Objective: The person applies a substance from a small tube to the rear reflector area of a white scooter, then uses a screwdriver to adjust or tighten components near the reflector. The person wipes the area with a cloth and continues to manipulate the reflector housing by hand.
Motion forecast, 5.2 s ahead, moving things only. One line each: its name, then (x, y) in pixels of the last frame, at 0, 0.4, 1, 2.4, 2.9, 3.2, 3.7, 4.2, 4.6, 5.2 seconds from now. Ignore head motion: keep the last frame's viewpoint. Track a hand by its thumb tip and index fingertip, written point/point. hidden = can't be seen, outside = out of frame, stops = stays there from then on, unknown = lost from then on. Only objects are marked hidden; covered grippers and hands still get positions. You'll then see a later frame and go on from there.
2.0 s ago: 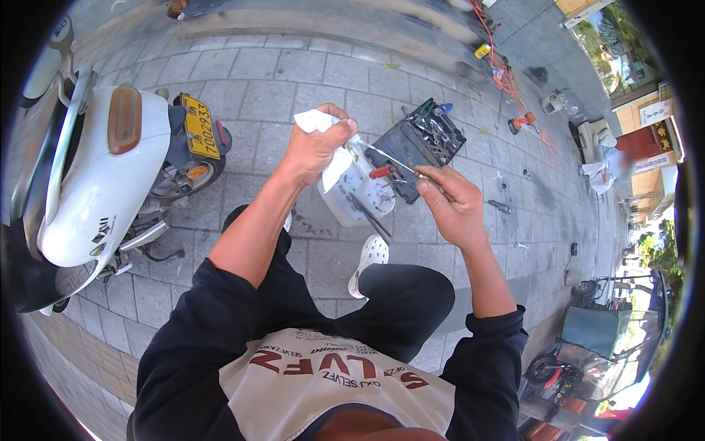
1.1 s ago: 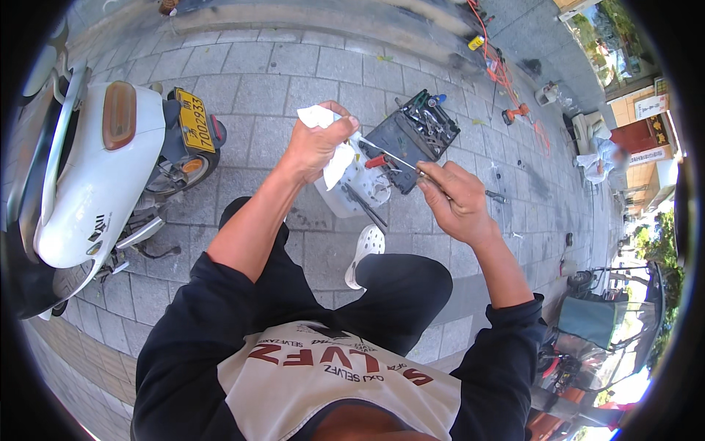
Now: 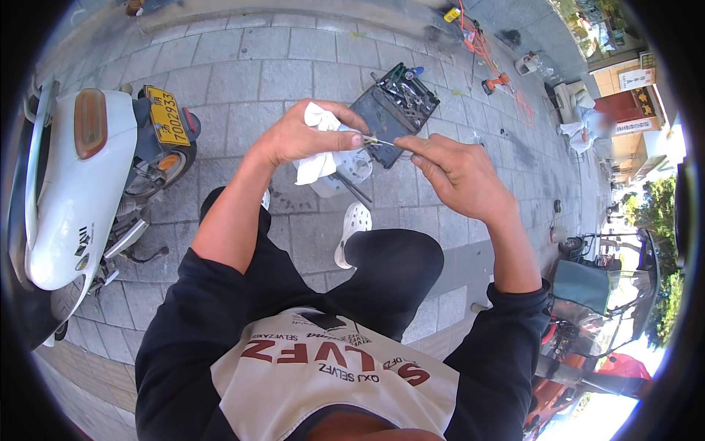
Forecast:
small glue tube wrapped in white tissue: (322, 138) (334, 146) (331, 142) (334, 143) (337, 148) (341, 156) (336, 161) (336, 162) (338, 167) (342, 171)
thin screwdriver: (392, 144) (383, 151) (386, 147) (387, 148) (388, 149) (389, 158) (383, 160) (383, 162) (383, 166) (386, 174)
left hand: (361, 143)/(362, 134) (370, 161)/(374, 146) (369, 154)/(376, 142) (375, 156)/(378, 144) (374, 155)/(379, 146) (374, 165)/(380, 156) (371, 172)/(377, 160) (372, 172)/(375, 161) (371, 177)/(377, 165) (375, 182)/(379, 172)
right hand: (422, 163)/(404, 144) (411, 165)/(396, 150) (410, 157)/(395, 143) (416, 161)/(397, 145) (417, 161)/(401, 147) (416, 169)/(400, 156) (414, 176)/(396, 163) (414, 177)/(394, 164) (415, 183)/(396, 169) (411, 190)/(396, 177)

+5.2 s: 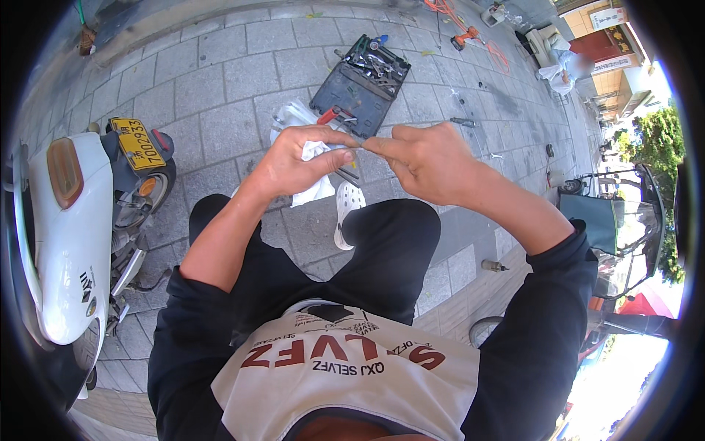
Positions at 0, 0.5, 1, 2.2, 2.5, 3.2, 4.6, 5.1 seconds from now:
thin screwdriver: (361, 148) (371, 157) (365, 151) (365, 151) (359, 148) (369, 145) (375, 137) (366, 146)
right hand: (391, 160)/(373, 149) (391, 163)/(372, 152) (390, 163)/(370, 151) (388, 160)/(368, 146) (396, 159)/(379, 151) (393, 156)/(381, 143) (405, 146)/(392, 135) (400, 158)/(386, 147)

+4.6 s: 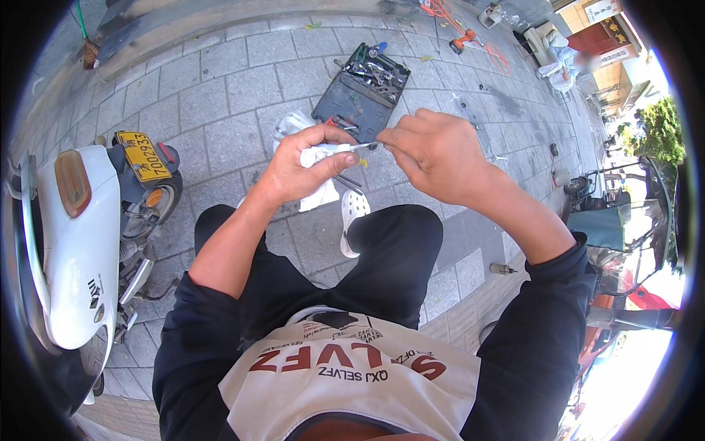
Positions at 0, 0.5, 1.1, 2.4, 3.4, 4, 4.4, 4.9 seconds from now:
small glue tube wrapped in white tissue: (319, 158) (316, 161) (317, 157) (194, 111) (201, 103) (227, 96) (223, 96) (236, 94)
thin screwdriver: (370, 143) (362, 153) (367, 151) (322, 166) (330, 160) (316, 154) hidden hidden
left hand: (355, 163)/(350, 145) (352, 169)/(350, 155) (352, 164)/(349, 149) (198, 101)/(181, 96) (206, 91)/(195, 84) (216, 74)/(231, 67) (213, 75)/(225, 67) (226, 74)/(239, 66)
right hand: (400, 151)/(387, 141) (396, 163)/(382, 153) (383, 157)/(372, 147) (327, 173)/(330, 172) (335, 165)/(335, 163) (327, 155)/(329, 150) (319, 155)/(318, 152) (295, 161)/(293, 157)

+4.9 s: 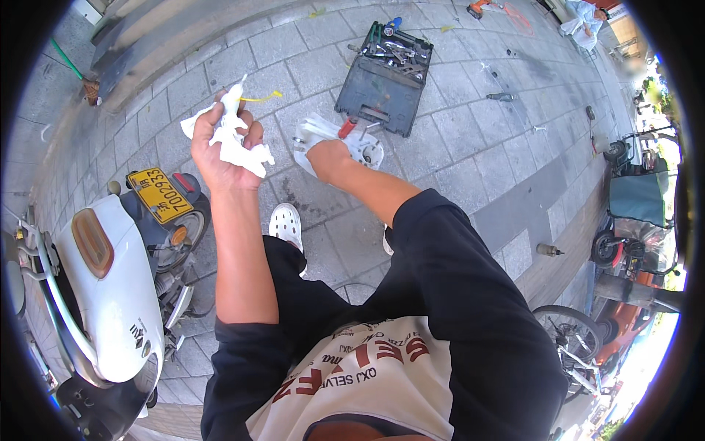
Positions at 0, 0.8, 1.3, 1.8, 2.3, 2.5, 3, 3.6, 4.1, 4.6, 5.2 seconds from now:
small glue tube wrapped in white tissue: (231, 127) (255, 127) (254, 130) (243, 128) (229, 144) (218, 169) (250, 139) (260, 137) (278, 145) (283, 139) (272, 142)
white plastic tool jug: (339, 148) (337, 156) (338, 162) (358, 162) stops
large black scissors: hidden hidden hidden hidden hidden hidden hidden (398, 225) (356, 128) (350, 122) (336, 118)
left hand: (213, 108)/(226, 94) (243, 105)/(252, 90) (241, 105)/(250, 93) (225, 107)/(237, 94) (209, 121)/(222, 109) (191, 132)/(212, 119) (235, 119)/(242, 106) (269, 114)/(264, 97) (297, 122)/(295, 101) (304, 122)/(305, 104) (290, 119)/(290, 100)
right hand: (322, 168)/(320, 164) (331, 137)/(338, 136) (316, 149)/(338, 148) (377, 132)/(366, 142) (381, 168)/(377, 177) (361, 190)/(364, 185) (357, 186)/(357, 178) (390, 242)/(399, 227) (345, 150)/(346, 135) (334, 142)/(338, 120) (322, 142)/(334, 125)

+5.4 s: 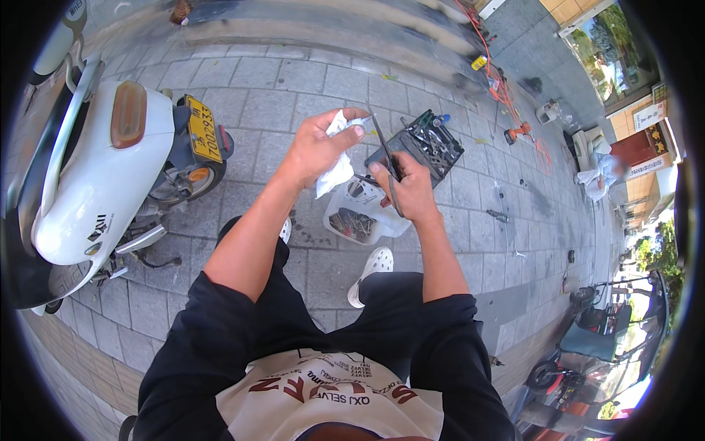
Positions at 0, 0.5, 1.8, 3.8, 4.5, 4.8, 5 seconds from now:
small glue tube wrapped in white tissue: (338, 141) (313, 150) (239, 135) (245, 144) (247, 149) stops
large black scissors: (388, 161) (392, 157) (350, 207) (351, 209) (353, 217) stops
left hand: (365, 131)/(368, 119) (343, 134)/(354, 126) (253, 121)/(243, 120) (256, 133)/(243, 125) (256, 139)/(244, 129) stops
right hand: (371, 169)/(382, 166) (376, 163)/(388, 164) (353, 225)/(370, 219) (352, 228)/(369, 220) (358, 234)/(371, 230) stops

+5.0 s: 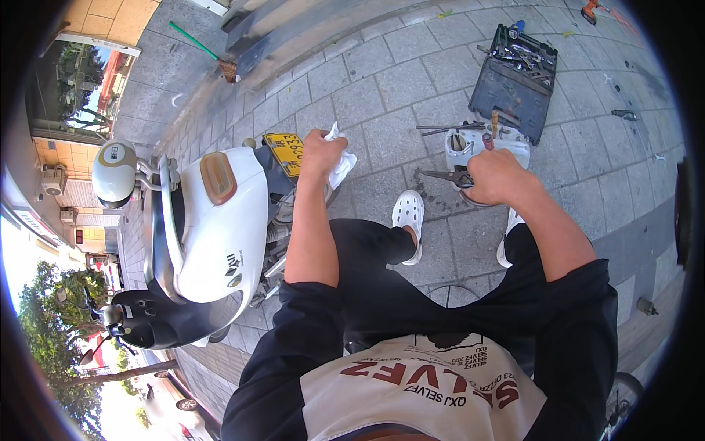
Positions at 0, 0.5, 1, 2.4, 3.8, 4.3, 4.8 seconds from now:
small glue tube wrapped in white tissue: (339, 151) (339, 152) (343, 125) (367, 113) (380, 107) stops
large black scissors: (455, 176) (451, 191) (460, 229) (463, 246) stops
left hand: (341, 141)/(330, 138) (342, 141)/(330, 137) (345, 97)/(350, 96) (349, 70)/(365, 81) (374, 72)/(384, 79) stops
right hand: (470, 193)/(483, 182) (471, 206)/(480, 193) (469, 238)/(470, 236) (500, 113)/(512, 119) (456, 74)/(453, 59) (449, 77)/(449, 65) (449, 76)/(451, 67)

